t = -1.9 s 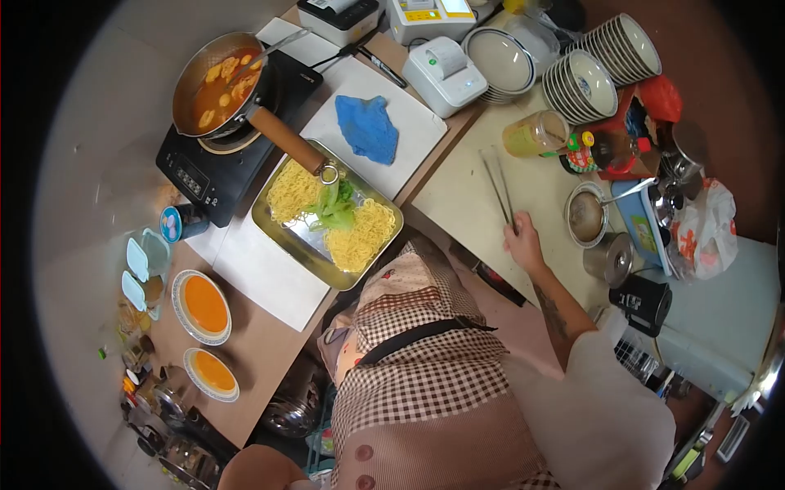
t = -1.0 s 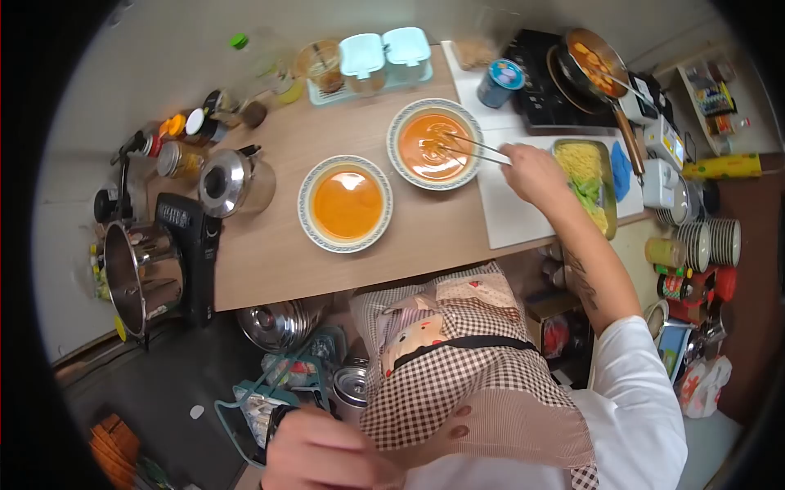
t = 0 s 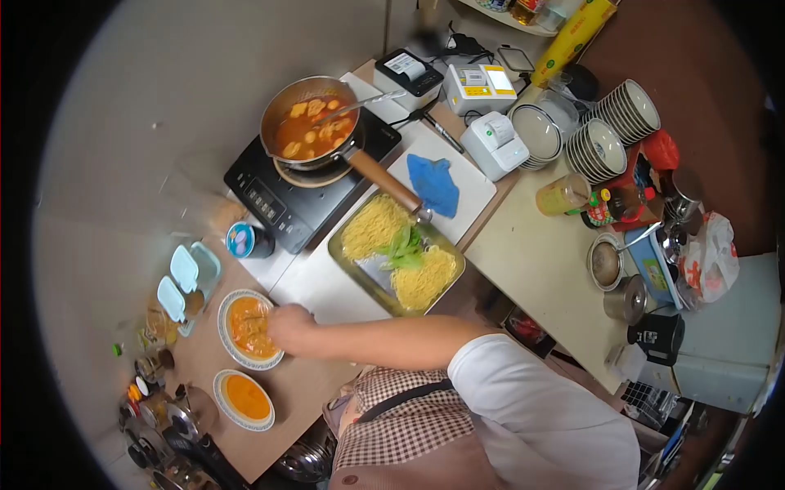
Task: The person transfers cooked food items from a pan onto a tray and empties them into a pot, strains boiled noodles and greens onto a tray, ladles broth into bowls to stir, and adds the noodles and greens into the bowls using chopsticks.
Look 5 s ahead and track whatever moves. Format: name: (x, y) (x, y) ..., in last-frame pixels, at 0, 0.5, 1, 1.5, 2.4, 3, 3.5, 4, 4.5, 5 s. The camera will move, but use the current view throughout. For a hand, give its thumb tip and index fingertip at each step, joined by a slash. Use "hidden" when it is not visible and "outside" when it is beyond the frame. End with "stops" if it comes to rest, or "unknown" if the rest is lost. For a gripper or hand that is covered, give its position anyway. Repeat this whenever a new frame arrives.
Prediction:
metal tongs: (260, 325) (258, 322) (257, 321) (262, 322) (264, 332) (265, 339) (261, 342) (271, 336) (280, 341) (251, 369)
left hand: outside/(294, 470) (436, 343)/(416, 308) (406, 326)/(387, 283) (336, 350)/(326, 296) (303, 433)/(314, 418) (297, 456)/(303, 447) (311, 458)/(317, 451) (341, 449)/(344, 447) (351, 445)/(353, 443) (361, 457)/(362, 454)
right hand: (292, 336)/(289, 336) (290, 337)/(288, 336) (285, 336)/(282, 335) (290, 340)/(288, 337) (297, 325)/(297, 326) (288, 337)/(284, 329) (287, 348)/(281, 336) (298, 344)/(289, 330) (290, 343)/(280, 328) (268, 376)/(258, 362)

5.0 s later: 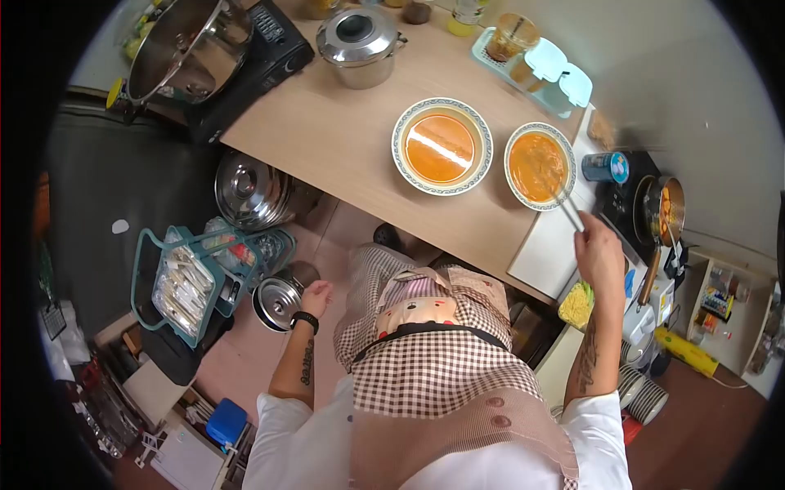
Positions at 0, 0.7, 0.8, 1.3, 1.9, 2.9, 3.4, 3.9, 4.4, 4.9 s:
metal tongs: (563, 200) (469, 182) (469, 162) (483, 188) (466, 186) (480, 184) (477, 185) (476, 193) (471, 192) (513, 204)
left hand: (330, 286)/(331, 284) (319, 294)/(321, 292) (318, 287)/(319, 286) (319, 270)/(320, 271) (314, 273)/(315, 272) (312, 277)/(315, 276) (318, 270)/(320, 270) (317, 271)/(320, 269) (322, 266)/(324, 266) (323, 266)/(325, 266)
right hand: (579, 232)/(579, 213) (502, 212)/(497, 191) (504, 206)/(503, 184) (500, 210)/(501, 188) (500, 211)/(497, 198) (512, 205)/(506, 197) (513, 214)/(507, 205) (508, 219)/(504, 207) (502, 213)/(500, 209) (544, 240)/(545, 218)

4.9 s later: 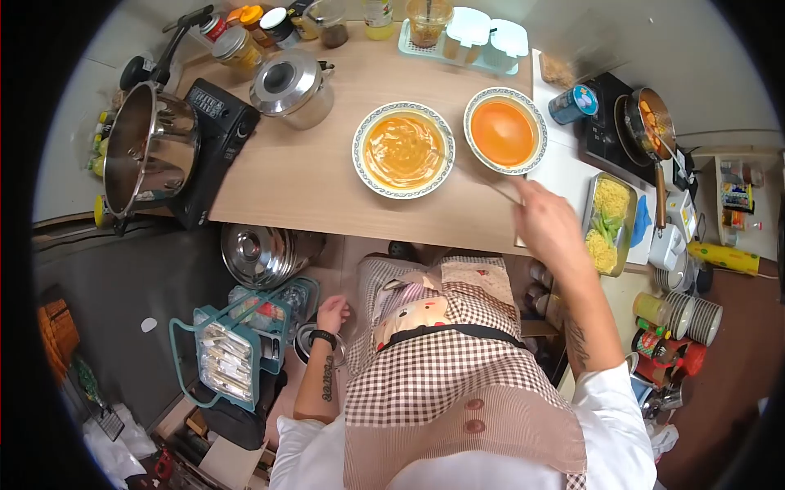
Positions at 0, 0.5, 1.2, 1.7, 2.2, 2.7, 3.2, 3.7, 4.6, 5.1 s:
metal tongs: (482, 179) (538, 168) (547, 168) (543, 163) (541, 170) (569, 186) (638, 247) (612, 213) (542, 103) (557, 128)
rectangular steel tray: (608, 224) (608, 224) (608, 224) (608, 224) (608, 224) (608, 224) (606, 223) (580, 216) (453, 133) (457, 121)
portion of yellow noodles: (612, 197) (612, 197) (612, 197) (612, 197) (612, 197) (612, 197) (613, 196) (582, 179) (504, 95) (528, 121)
portion of yellow noodles: (600, 251) (600, 251) (600, 251) (600, 251) (600, 251) (600, 251) (611, 247) (590, 256) (472, 184) (476, 167)
bunch of leafy greens: (607, 225) (607, 225) (607, 225) (607, 225) (607, 225) (607, 225) (605, 228) (574, 220) (462, 140) (462, 126)
left hand: (342, 299)/(345, 298) (361, 295)/(362, 294) (378, 295)/(379, 294) (379, 293)/(380, 292) (382, 278)/(382, 278) (512, 266)/(510, 256) (584, 233)/(577, 217) (544, 248)/(534, 219) (399, 175)/(377, 151) (405, 159)/(379, 140)
right hand: (526, 203)/(519, 180) (567, 191)/(561, 174) (573, 184)/(568, 168) (573, 185)/(568, 168) (557, 186)/(554, 169) (591, 234)/(594, 214) (647, 281)/(646, 271) (637, 244)/(627, 235) (591, 135)/(577, 129) (596, 140)/(587, 131)

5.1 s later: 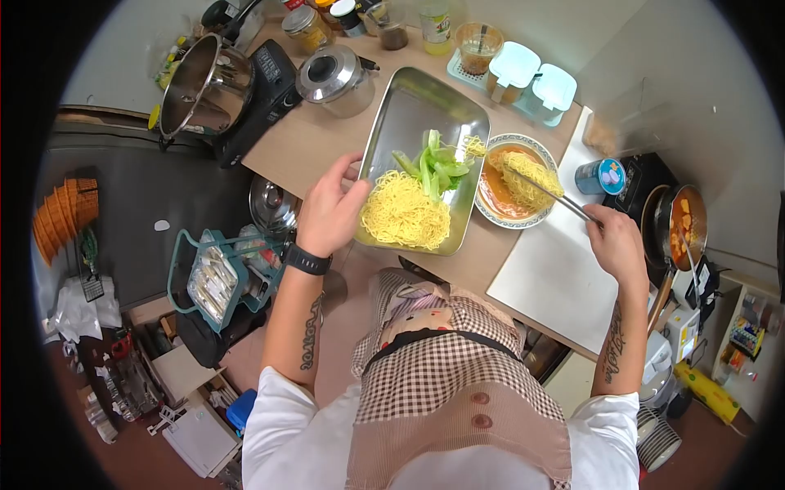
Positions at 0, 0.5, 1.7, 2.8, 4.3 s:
metal tongs: (556, 196) (539, 176) (543, 214) (405, 196) (435, 164)
rectangular steel tray: (422, 162) (450, 171) (356, 176) (322, 158) (272, 166)
portion of yellow noodles: (527, 179) (522, 186) (515, 183) (482, 181) (482, 181)
portion of yellow noodles: (405, 212) (428, 221) (373, 221) (341, 196) (359, 173)
bunch of leafy greens: (435, 167) (461, 177) (380, 165) (340, 145) (298, 157)
left hand: (366, 183)/(360, 157) (389, 187)/(385, 158) (301, 213)/(303, 193) (310, 204)/(303, 187) (281, 208)/(270, 197)
right hand: (593, 223)/(588, 210) (594, 210)/(589, 202) (575, 244)/(573, 231) (465, 203)/(457, 197) (481, 180)/(473, 167)

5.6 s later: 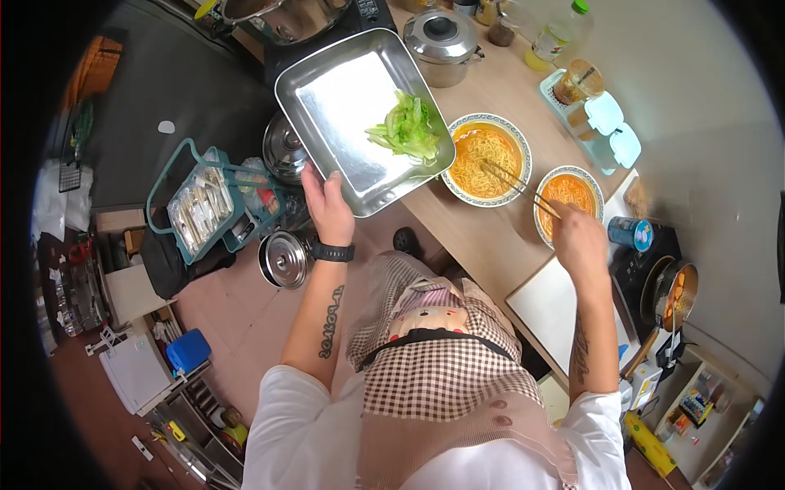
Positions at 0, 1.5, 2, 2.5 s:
metal tongs: (522, 189) (487, 172) (552, 170) (540, 170)
rectangular steel tray: (364, 121) (419, 133) (396, 137) (377, 143)
bunch of leafy greens: (407, 127) (443, 143) (506, 119) (496, 138)
left hand: (331, 172)/(325, 156) (387, 179)/(372, 159) (362, 183)/(353, 165) (345, 191)/(334, 175)
right hand: (559, 219)/(554, 204) (524, 213)/(522, 197) (591, 228)/(591, 213) (575, 199)/(572, 186)

